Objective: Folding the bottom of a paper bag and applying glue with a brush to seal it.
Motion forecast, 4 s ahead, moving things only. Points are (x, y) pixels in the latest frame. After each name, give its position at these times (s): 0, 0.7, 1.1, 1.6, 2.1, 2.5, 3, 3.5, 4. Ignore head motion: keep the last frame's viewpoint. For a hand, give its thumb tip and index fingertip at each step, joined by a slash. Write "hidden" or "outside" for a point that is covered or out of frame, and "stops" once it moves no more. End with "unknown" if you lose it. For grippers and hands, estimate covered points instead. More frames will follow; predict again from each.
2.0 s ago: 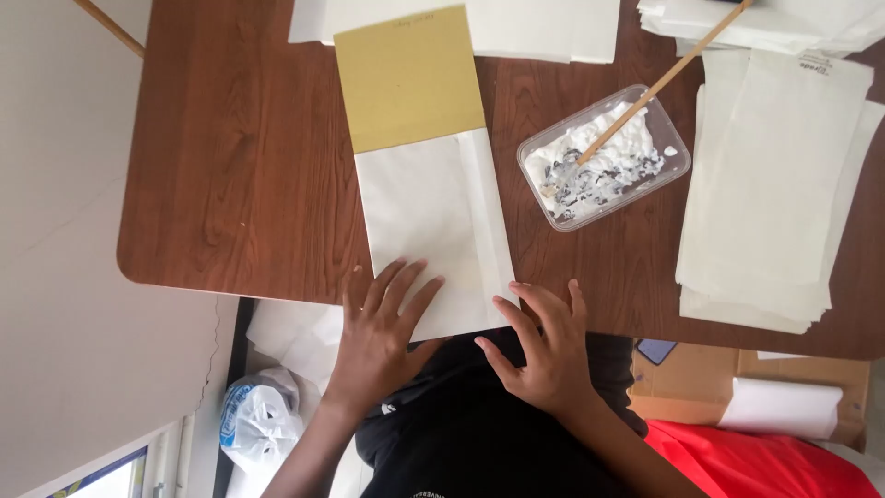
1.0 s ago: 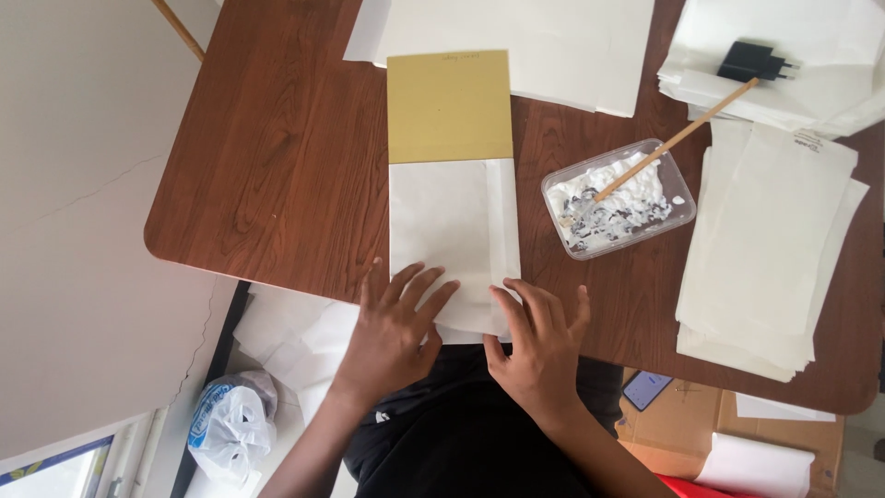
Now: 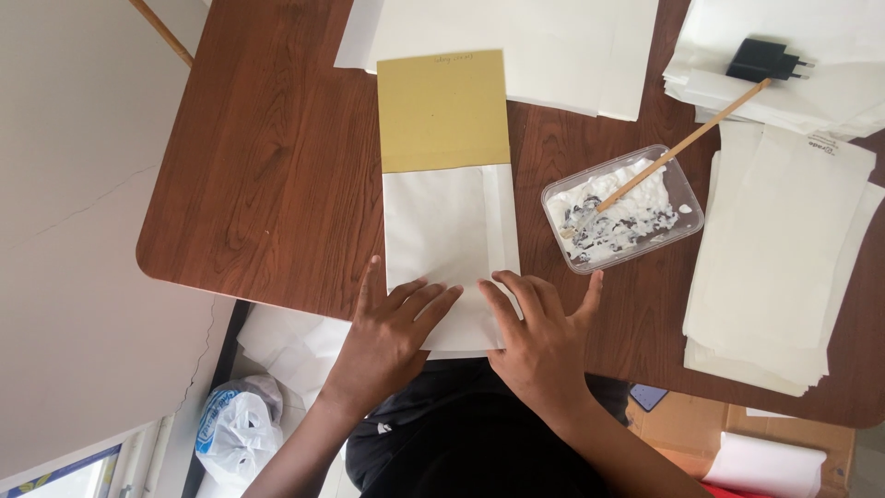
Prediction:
white paper bag with yellow cardboard insert: (449, 228) (446, 222) (444, 211) (442, 206) (442, 199) stops
left hand: (404, 337)/(457, 289) (422, 304)/(460, 266) (440, 293)/(448, 238) (439, 256)/(446, 234) (444, 236)/(447, 229) (453, 230)/(457, 226) (451, 218)/(454, 223) (439, 211)/(436, 224) (429, 249)/(434, 234)
right hand: (509, 317)/(485, 285) (495, 296)/(468, 280) (478, 265)/(457, 238) (465, 255)/(458, 217) (451, 262)/(456, 223) (478, 257)/(476, 235) (473, 245)/(476, 245) (469, 237)/(481, 249) (462, 224)/(483, 240)

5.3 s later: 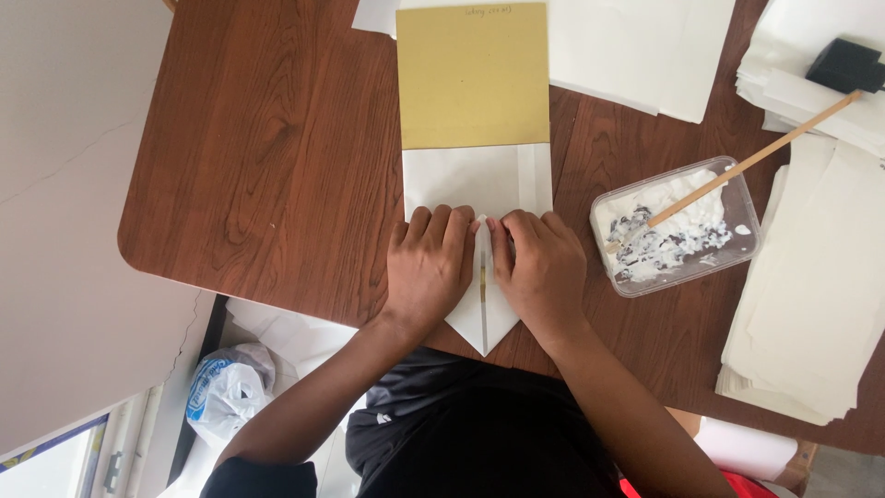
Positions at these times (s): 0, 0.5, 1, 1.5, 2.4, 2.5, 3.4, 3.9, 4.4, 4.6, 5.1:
white paper bag with yellow cardboard insert: (477, 187) (476, 187) (480, 190) (478, 190) (479, 193) (478, 192) (476, 193) (485, 198) (486, 191) (497, 189) (488, 189)
left hand: (474, 220)/(466, 220) (470, 217)/(459, 222) (475, 288)/(480, 256) (491, 340)/(477, 233) (480, 317)/(477, 238) (479, 313)/(476, 240) (484, 323)/(486, 235) (502, 324)/(497, 236) (512, 301)/(514, 239) (512, 263)/(511, 229) (506, 244)/(524, 232)
right hand: (493, 220)/(502, 231) (494, 220)/(506, 225) (489, 224)/(502, 228) (493, 315)/(485, 258) (477, 365)/(483, 257) (478, 366)/(482, 257) (482, 359)/(480, 256) (825, 166)/(837, 177) (602, 302)/(594, 287) (545, 287)/(543, 256) (534, 261)/(529, 257)

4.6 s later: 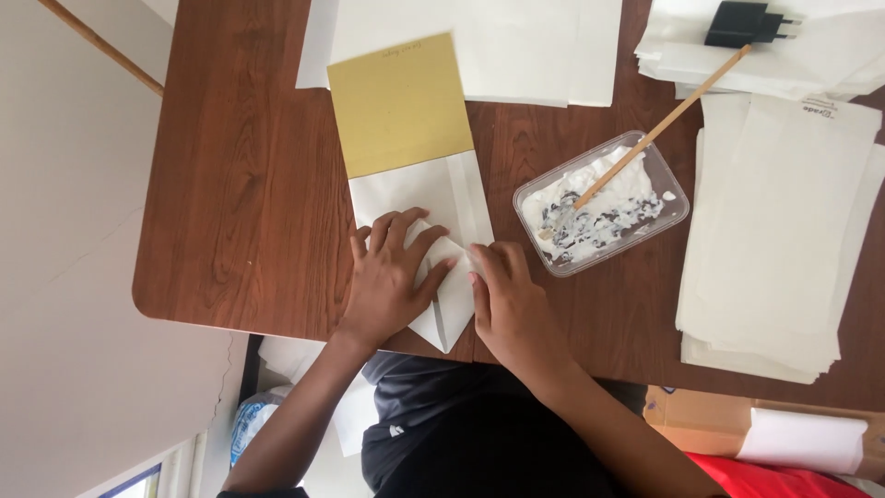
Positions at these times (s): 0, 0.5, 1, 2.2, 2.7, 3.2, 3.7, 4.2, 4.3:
white paper bag with yellow cardboard insert: (420, 198) (413, 199) (409, 201) (395, 229) (397, 233) (414, 229) (431, 207) (433, 192) (431, 192)
long wooden glue brush: (655, 133) (655, 133) (655, 133) (655, 133) (655, 133) (655, 133) (650, 143) (796, 103) (827, 130)
left hand: (450, 262)/(446, 232) (439, 245)/(448, 231) (439, 241)/(443, 228) (436, 367)/(414, 265) (440, 381)/(415, 269) (444, 359)/(418, 265) (449, 318)/(433, 256) (456, 303)/(435, 241) (457, 302)/(436, 242)
right hand: (477, 278)/(470, 250) (466, 257)/(465, 254) (457, 252)/(463, 254) (433, 293)/(421, 257) (425, 301)/(423, 256) (728, 121)/(735, 145) (666, 112)/(678, 150) (817, 71)/(779, 98) (852, 98)/(819, 107)

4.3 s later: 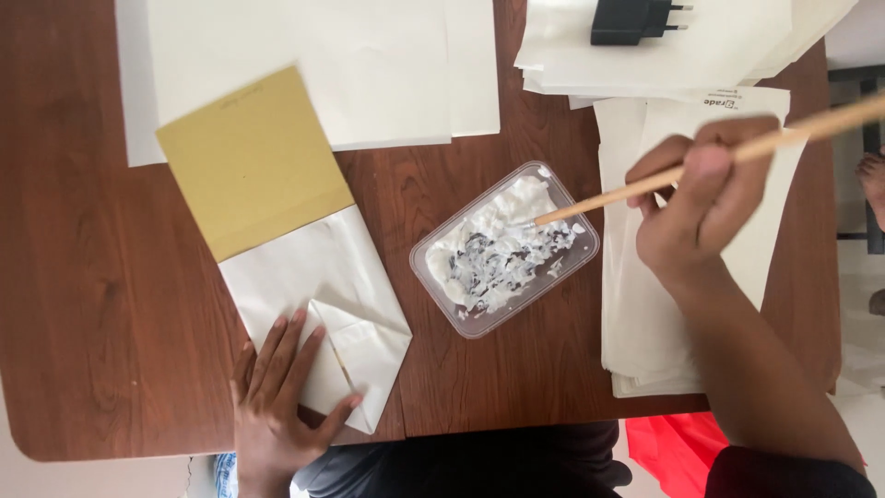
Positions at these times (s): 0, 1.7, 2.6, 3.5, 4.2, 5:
white paper bag with yellow cardboard insert: (304, 271) (263, 294) (264, 292) (273, 286) stops
long wooden glue brush: (705, 165) (631, 158) (441, 324) (460, 358) (458, 378) (443, 381)
left hand: (360, 388)/(321, 331) (373, 434)/(310, 367) (366, 432)/(307, 374) (372, 426)/(313, 370) stops
right hand: (717, 153)/(689, 150) (713, 268)/(675, 171) (378, 362)/(390, 337) (401, 377)/(406, 358) (403, 399)/(416, 385) (388, 401)/(398, 383)

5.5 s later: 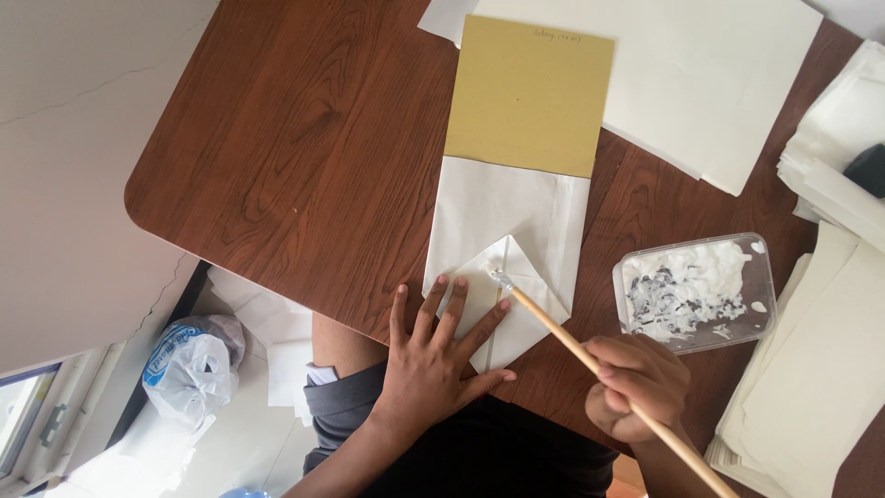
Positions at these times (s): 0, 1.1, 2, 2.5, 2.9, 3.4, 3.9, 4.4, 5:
long wooden glue brush: (619, 387) (659, 388) (659, 399) (641, 390) (654, 398) (657, 396) (649, 383) (625, 400) (655, 401)
right hand: (613, 392)/(608, 383) (642, 364)/(637, 357) (658, 391)/(652, 382) (629, 377)/(626, 364) (655, 387)/(641, 376) (645, 385)/(641, 376) (629, 361)/(629, 351) (606, 389)/(591, 376) (644, 388)/(641, 377)

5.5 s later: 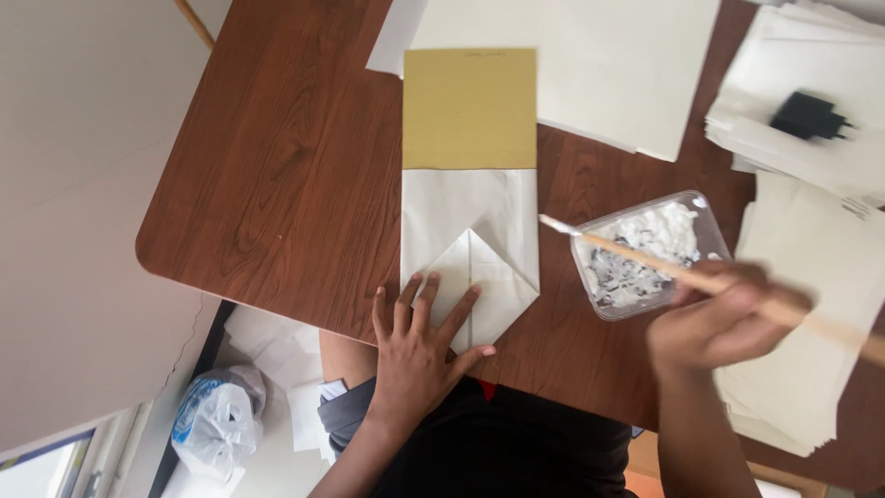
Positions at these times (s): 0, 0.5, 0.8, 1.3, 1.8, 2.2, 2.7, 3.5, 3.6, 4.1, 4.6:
long wooden glue brush: (714, 285) (756, 228) (717, 220) stops
left hand: (496, 352)/(478, 286) (462, 322)/(473, 294) (437, 287)/(438, 259) (434, 275)/(435, 256) (435, 264)/(435, 254) (443, 262)/(436, 254) (441, 258)/(437, 260) (439, 272)/(434, 262) stops
right hand: (758, 293)/(746, 274) (792, 204)/(766, 225) (731, 197)/(732, 235) (551, 296)/(547, 279) (494, 267)/(497, 249) (488, 265)/(490, 256) (475, 265)/(465, 261) (475, 275)/(462, 277) (473, 277)/(466, 285) (472, 285)/(464, 290) (473, 286)/(467, 292)

